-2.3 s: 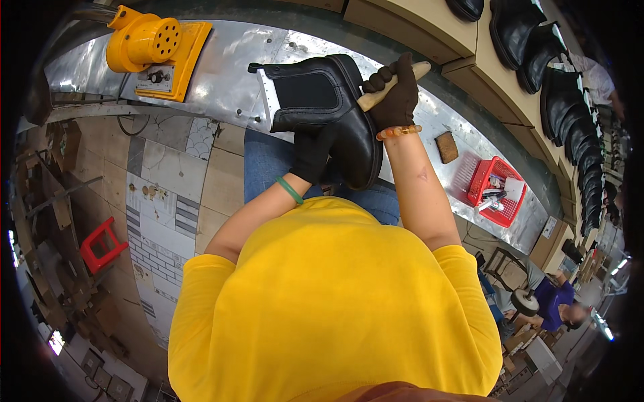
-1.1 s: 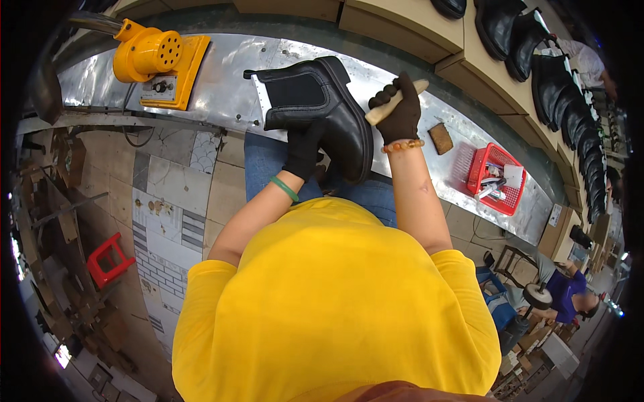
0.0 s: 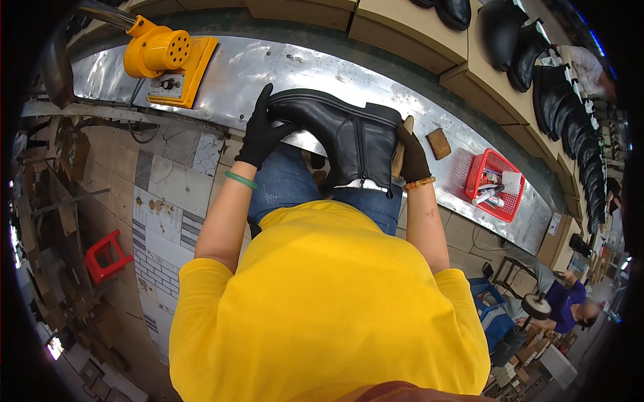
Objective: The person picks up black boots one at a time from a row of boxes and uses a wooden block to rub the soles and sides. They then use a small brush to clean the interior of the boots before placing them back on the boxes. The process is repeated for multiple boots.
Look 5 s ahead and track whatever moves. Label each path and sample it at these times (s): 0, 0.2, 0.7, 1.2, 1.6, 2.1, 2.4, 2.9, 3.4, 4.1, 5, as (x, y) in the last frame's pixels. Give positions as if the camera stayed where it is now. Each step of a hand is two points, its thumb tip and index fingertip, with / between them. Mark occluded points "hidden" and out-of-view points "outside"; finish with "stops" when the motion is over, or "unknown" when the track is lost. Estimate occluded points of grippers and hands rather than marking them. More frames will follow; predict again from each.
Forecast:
black leather ankle boot: (344, 133) (342, 132) (349, 136) (353, 113) (374, 73) outside outside outside outside stops
long wooden rubbing block: (401, 147) (402, 147) (403, 145) (400, 144) (391, 143) (389, 143) (387, 143) (387, 143) (387, 141) (388, 134) (389, 135)
left hand: (299, 127)/(270, 85) (298, 126)/(273, 86) (309, 125)/(315, 85) (340, 122)/(349, 96) (353, 98)/(341, 82) outside outside (362, 12)/outside outside (318, 86)/(307, 65) (319, 85)/(307, 66)
right hand: (398, 126)/(388, 122) (398, 125)/(387, 122) (402, 122)/(384, 115) (404, 119)/(384, 120) (388, 122)/(382, 125) (382, 127)/(380, 129) (377, 133)/(379, 132) (378, 129)/(378, 131) (378, 129)/(379, 128) (378, 123)/(380, 118) (377, 120)/(381, 123)

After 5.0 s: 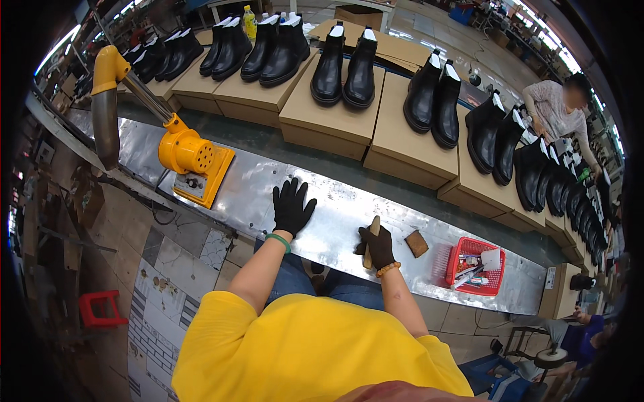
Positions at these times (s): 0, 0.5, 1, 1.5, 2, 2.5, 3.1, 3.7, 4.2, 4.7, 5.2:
right hand: (361, 230)/(365, 232) (361, 233)/(365, 231) (361, 235)/(363, 231) (360, 235)/(363, 229) (359, 235)/(362, 230) (358, 233)/(360, 228) (356, 231)/(360, 226) (354, 231)/(357, 226) (355, 226)/(358, 225) stops

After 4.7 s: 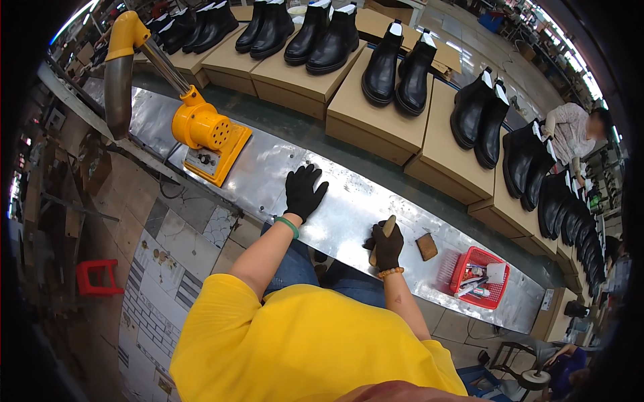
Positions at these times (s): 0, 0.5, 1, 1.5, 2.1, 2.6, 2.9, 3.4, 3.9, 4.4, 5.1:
black leather ankle boot: (273, 32) (273, 32) (273, 32) (273, 32) (273, 32) (273, 32) (281, 24) (285, 14) (280, 17) (269, 29) (291, 170)
long wooden rubbing block: (383, 240) (382, 235) (377, 231) (376, 231) (376, 223) (368, 215) (367, 209) (367, 208) (364, 204) (362, 199) (363, 185)
left hand: (325, 185)/(318, 172) (323, 184)/(317, 170) (319, 193)/(315, 176) (311, 191)/(307, 176) (269, 77)/(270, 76) (260, 58)/(245, 59) (269, 68)/(251, 57) (262, 51)/(263, 52) (265, 59)/(267, 61) (260, 77)/(264, 75) (257, 201)/(283, 185)
right hand: (375, 226)/(378, 225) (375, 222)/(378, 220) (371, 218)/(374, 216) (368, 217)/(372, 216) (371, 210)/(374, 211) (363, 205)/(368, 206) (362, 199)/(369, 201) (361, 198)/(369, 200) (359, 194)/(367, 195) (356, 188)/(366, 188) (374, 163)/(361, 161)

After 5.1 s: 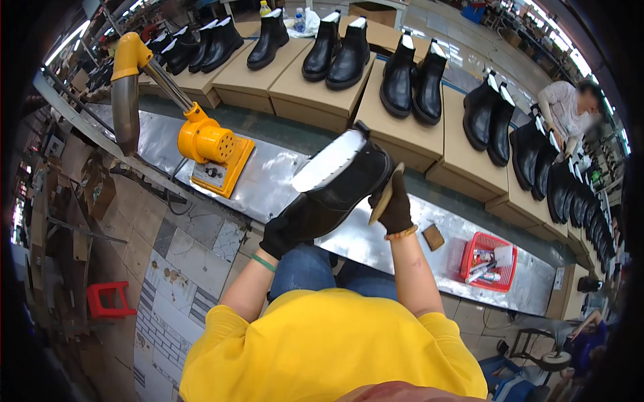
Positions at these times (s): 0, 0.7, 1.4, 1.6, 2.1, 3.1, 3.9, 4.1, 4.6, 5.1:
black leather ankle boot: (332, 189) (316, 193) (329, 197) (309, 198) (207, 198) (139, 188) (215, 227) (244, 223) (369, 219) (412, 263)
long wooden rubbing block: (386, 193) (381, 210) (385, 209) (367, 199) (333, 201) (357, 221) (345, 215) (345, 212) (370, 175) (376, 168)
left hand: (281, 218)/(305, 199) (300, 202)/(309, 195) (304, 226)/(309, 215) (321, 215)/(319, 192) (246, 216)/(236, 208) (154, 192)/(146, 192) (249, 151)/(247, 140) (261, 172)/(262, 160) (309, 201)/(306, 180) (300, 227)/(300, 168)
right hand: (397, 171)/(383, 169) (364, 199)/(371, 172) (374, 192)/(375, 172) (355, 180)/(358, 163) (318, 184)/(320, 180) (345, 205)/(347, 207) (334, 197)/(337, 205) (339, 191)/(338, 195) (378, 152)/(370, 148) (372, 148)/(371, 148)

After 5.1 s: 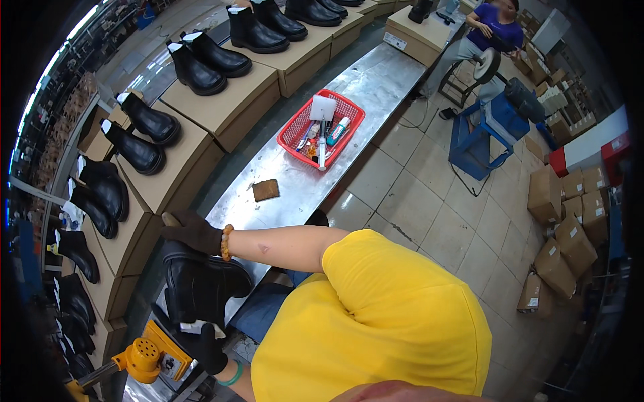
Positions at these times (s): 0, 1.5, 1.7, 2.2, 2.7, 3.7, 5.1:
black leather ankle boot: (199, 284) (180, 296) (180, 295) (179, 296) (178, 293) (177, 299) (183, 291)
long wooden rubbing block: (184, 230) (146, 241) (140, 243) (129, 259) (155, 226) (147, 235) (200, 269)
white foam block: (323, 108) (323, 108) (323, 108) (323, 108) (323, 108) (323, 108) (241, 99)
thin black pen-like applicator: (322, 144) (322, 144) (322, 144) (322, 144) (322, 144) (322, 144) (269, 127)
left hand: (204, 324)/(162, 304) (197, 311)/(176, 301) (198, 310)/(176, 297) (197, 308)/(186, 300) (196, 304)/(186, 299) (195, 311)/(184, 307) (188, 306)/(161, 292)
right hand: (163, 232)/(168, 228) (124, 195)/(137, 214) (115, 199)/(131, 220) (110, 272)/(122, 268) (131, 177)/(140, 195) (123, 199)/(133, 208) (271, 144)/(267, 116)

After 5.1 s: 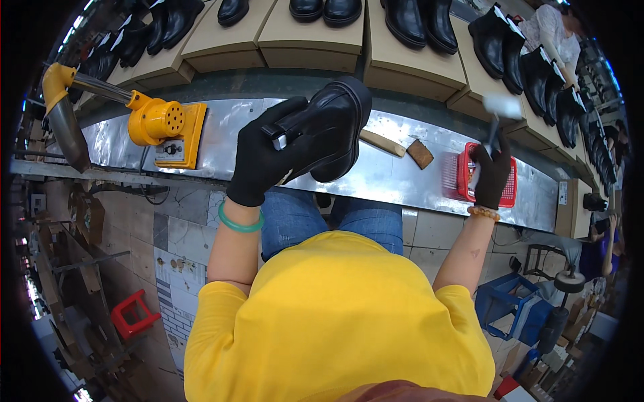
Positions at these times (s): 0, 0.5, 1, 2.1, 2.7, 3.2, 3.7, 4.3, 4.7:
black leather ankle boot: (324, 131) (337, 143) (331, 142) (305, 129) (300, 128) (297, 127) (295, 127) stops
white foam block: (502, 106) (288, 97) (289, 91) (255, 90) (252, 91) (250, 90) stops
thin black pen-like applicator: (491, 141) (357, 119) (347, 115) (366, 121) (344, 120) (341, 117) (341, 120) (336, 118) (333, 118)
left hand: (313, 144)/(301, 104) (328, 157)/(328, 119) (323, 156)/(316, 115) (298, 139)/(272, 98) (292, 144)/(269, 103) (294, 144)/(271, 103) (290, 143)/(266, 104) stops
right hand: (477, 148)/(493, 133) (375, 130)/(348, 103) (385, 124)/(355, 109) (405, 170)/(384, 144) (356, 157)/(365, 146) (351, 150)/(364, 144) stops

